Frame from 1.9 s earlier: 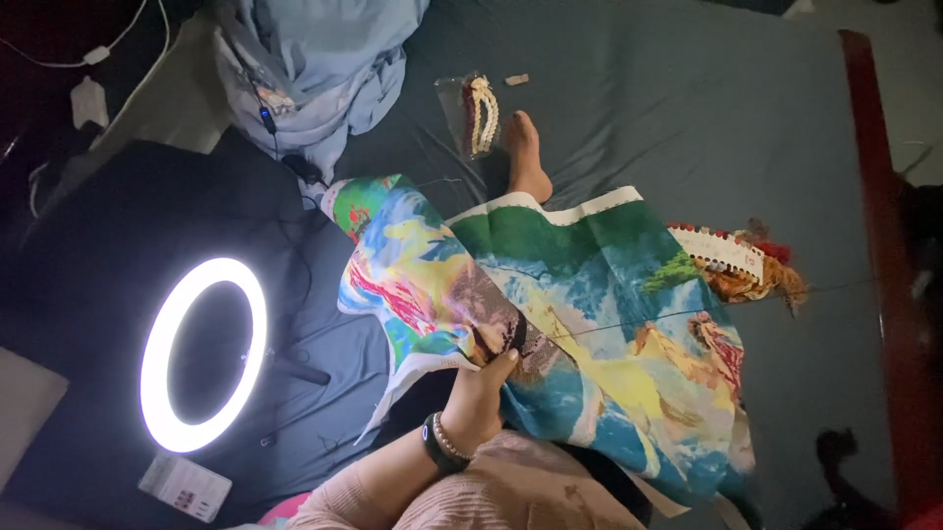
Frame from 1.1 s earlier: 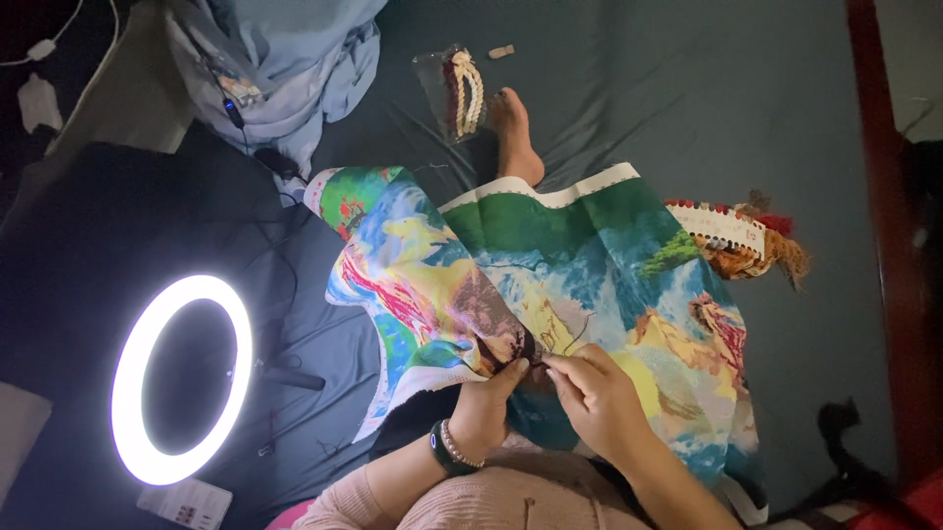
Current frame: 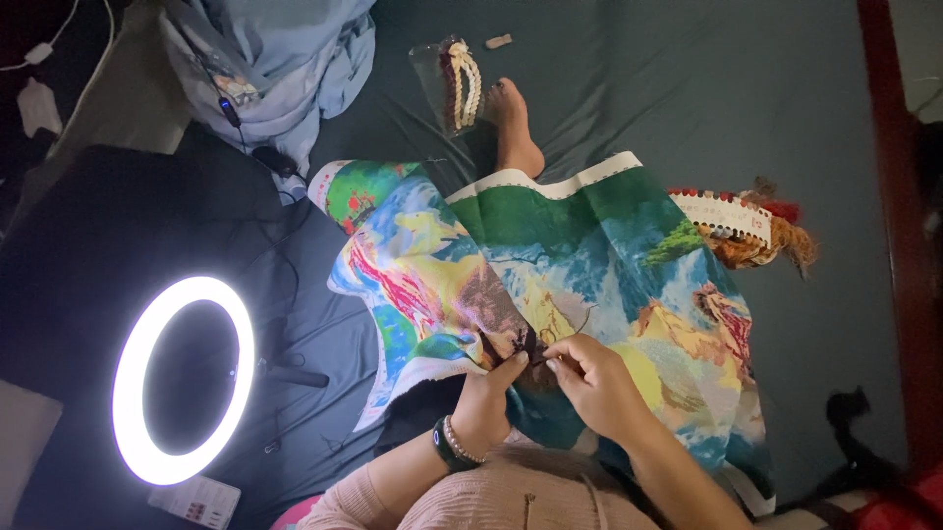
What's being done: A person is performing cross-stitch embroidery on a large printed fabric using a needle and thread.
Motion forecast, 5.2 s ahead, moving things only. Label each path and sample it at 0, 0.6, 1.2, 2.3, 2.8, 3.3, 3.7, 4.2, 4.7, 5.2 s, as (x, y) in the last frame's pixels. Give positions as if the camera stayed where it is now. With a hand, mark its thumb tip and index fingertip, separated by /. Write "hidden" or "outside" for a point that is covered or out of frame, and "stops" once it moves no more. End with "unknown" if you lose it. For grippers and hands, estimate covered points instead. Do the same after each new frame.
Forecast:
needle with dark thread: (541, 352) (540, 357) (537, 360) (674, 397) (694, 352) (706, 326) (545, 369) (543, 364) (543, 362) (544, 356)
left hand: (526, 386)/(527, 350) (526, 353)/(539, 332) (526, 355)/(541, 337) (540, 371)/(537, 351) (540, 381)/(538, 359) (530, 387)/(536, 360) (516, 391)/(526, 373) (529, 391)/(526, 362) (523, 394)/(532, 367) (539, 382)/(514, 352)
right hand: (551, 361)/(543, 357) (553, 362)/(544, 361) (549, 361)/(543, 365) (825, 461)/(822, 435) unknown

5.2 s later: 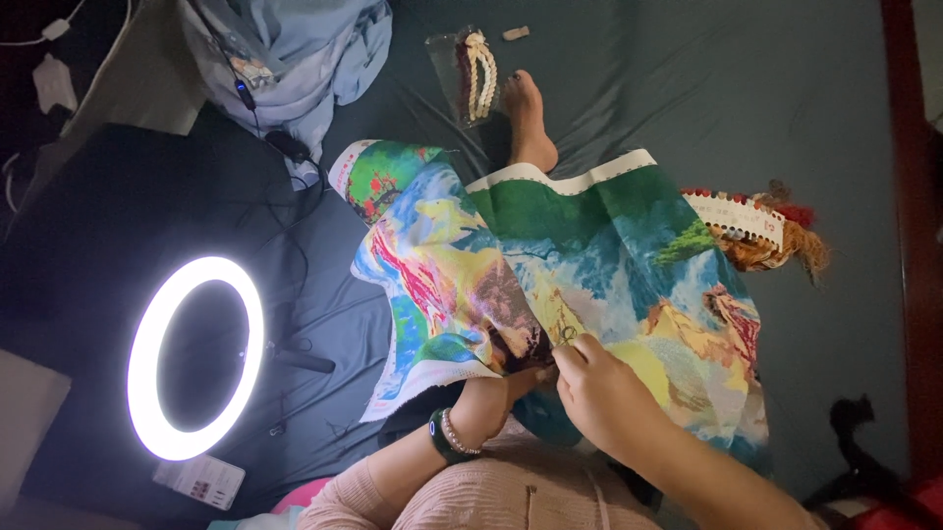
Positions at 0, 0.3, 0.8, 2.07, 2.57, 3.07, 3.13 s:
needle with dark thread: (554, 347) (543, 345) (544, 350) (533, 364) (536, 357) (561, 333) (566, 329)
left hand: (545, 374)/(521, 344) (546, 376)/(523, 359) (533, 389)/(547, 368) (535, 381)/(538, 351) (509, 394)/(534, 383) (529, 377)/(551, 359) (552, 371)/(572, 351)
right hand: (567, 375)/(566, 374) (585, 347)/(571, 360) (566, 347)/(569, 363) (546, 351)/(543, 371) (542, 344)/(543, 356) (587, 357)/(574, 321) (586, 365)/(569, 334)

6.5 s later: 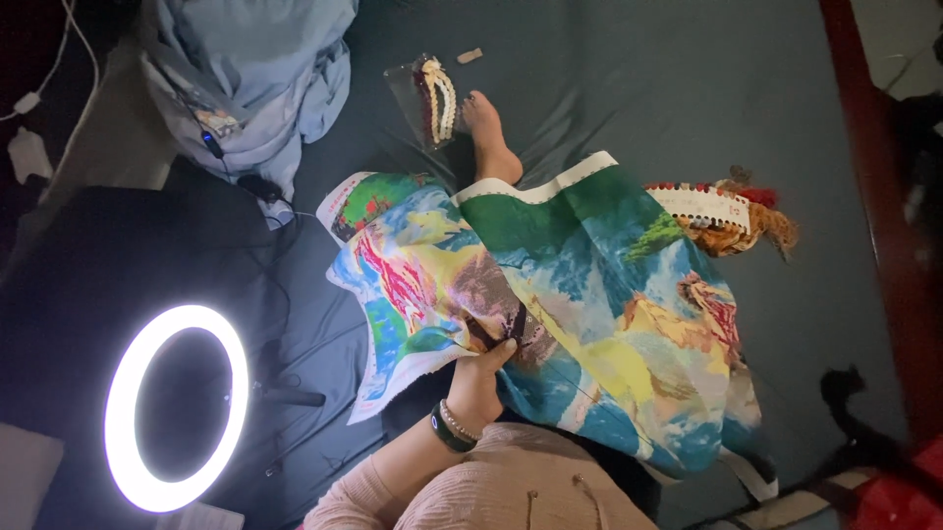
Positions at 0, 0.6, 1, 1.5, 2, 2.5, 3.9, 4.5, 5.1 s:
needle with dark thread: hidden (585, 392) (536, 363) (535, 363) (532, 366) stops
left hand: (514, 336)/(486, 312) (512, 353)/(497, 322) (512, 359)/(492, 327) (515, 382)/(509, 352) (515, 393)/(520, 361) (517, 361)/(522, 348) (517, 364)/(521, 344) (520, 368)/(532, 362) (520, 366)/(524, 357)
right hand: (846, 497)/(841, 488) (620, 384)/(614, 366) (543, 375)/(538, 369) (541, 374)/(537, 371) (541, 373)/(539, 370) (543, 372)/(537, 377) stops

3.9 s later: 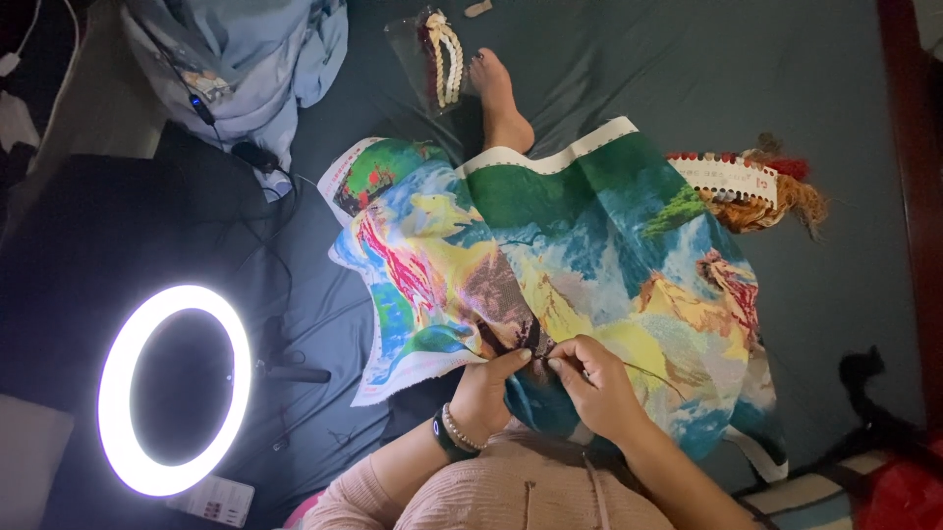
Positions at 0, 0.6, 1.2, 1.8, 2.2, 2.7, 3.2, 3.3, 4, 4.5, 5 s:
needle with dark thread: (542, 356) (540, 356) (540, 356) (525, 334) (579, 307) (639, 308) (674, 309) (667, 323) (547, 358) stops
left hand: (528, 348)/(532, 326) (531, 352)/(543, 346) (531, 350)/(536, 341) (532, 358)/(532, 327) (532, 360)/(518, 324) (502, 378)/(532, 352) (526, 354)/(505, 315) (523, 359)/(511, 324) (520, 380)/(527, 350) (519, 356)/(510, 326) (520, 370)/(518, 344)
right hand: (553, 360)/(551, 367) (553, 358)/(552, 364) (550, 364)/(550, 366) (538, 350)/(524, 334) (691, 239)/(677, 238) unknown

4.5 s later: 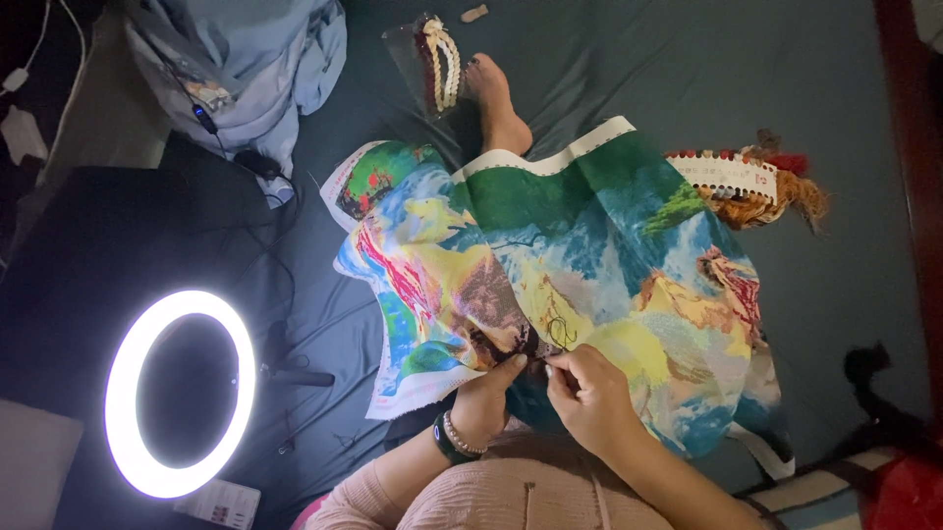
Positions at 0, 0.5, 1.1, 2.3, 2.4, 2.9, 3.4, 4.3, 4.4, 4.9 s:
needle with dark thread: (545, 355) (546, 355) (540, 355) (539, 358) (538, 357) (537, 357) (542, 348) (589, 285) (667, 237) (656, 307)
left hand: (520, 355)/(511, 326) (522, 369)/(520, 344) (527, 400)/(525, 355) (524, 354)/(532, 345) (524, 355)/(535, 344) (526, 355)/(533, 341) (507, 386)/(530, 369) (519, 378)/(527, 351) (524, 372)/(527, 361) (534, 363)/(523, 355)
right hand: (551, 371)/(551, 371) (554, 371)/(553, 372) (549, 365)/(549, 370) (546, 370)/(545, 375) (547, 368)/(546, 377) (544, 366)/(545, 371) (550, 356)/(548, 353) (712, 171)/(684, 208) (798, 92)/(767, 144) unknown

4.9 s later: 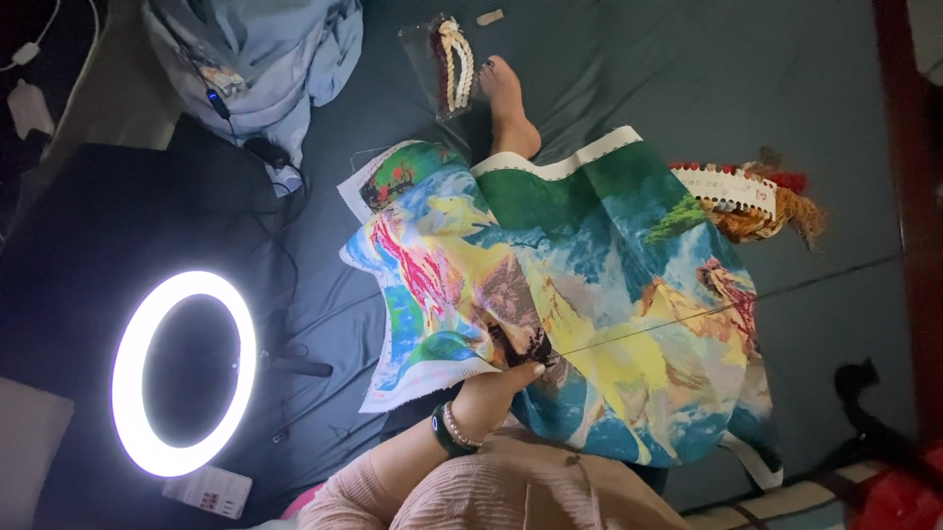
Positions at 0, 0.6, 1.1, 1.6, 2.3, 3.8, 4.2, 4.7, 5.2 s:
horse-print cross-stitch fabric: (563, 293) (561, 303) (565, 307) (560, 318) (540, 309) (526, 303) (525, 299) (523, 301) (533, 304)
needle with dark thread: (668, 316) (654, 355) (611, 363) (610, 358) (621, 335) hidden (488, 336) (547, 379) (556, 395)
left hand: (539, 366)/(526, 359) (448, 444)/(448, 406) (501, 302)/(506, 250) (428, 300)/(404, 273) (371, 275)/(357, 251) (456, 399)/(432, 377) (406, 394)/(408, 412) (453, 350)/(429, 346) (474, 356)/(473, 351)

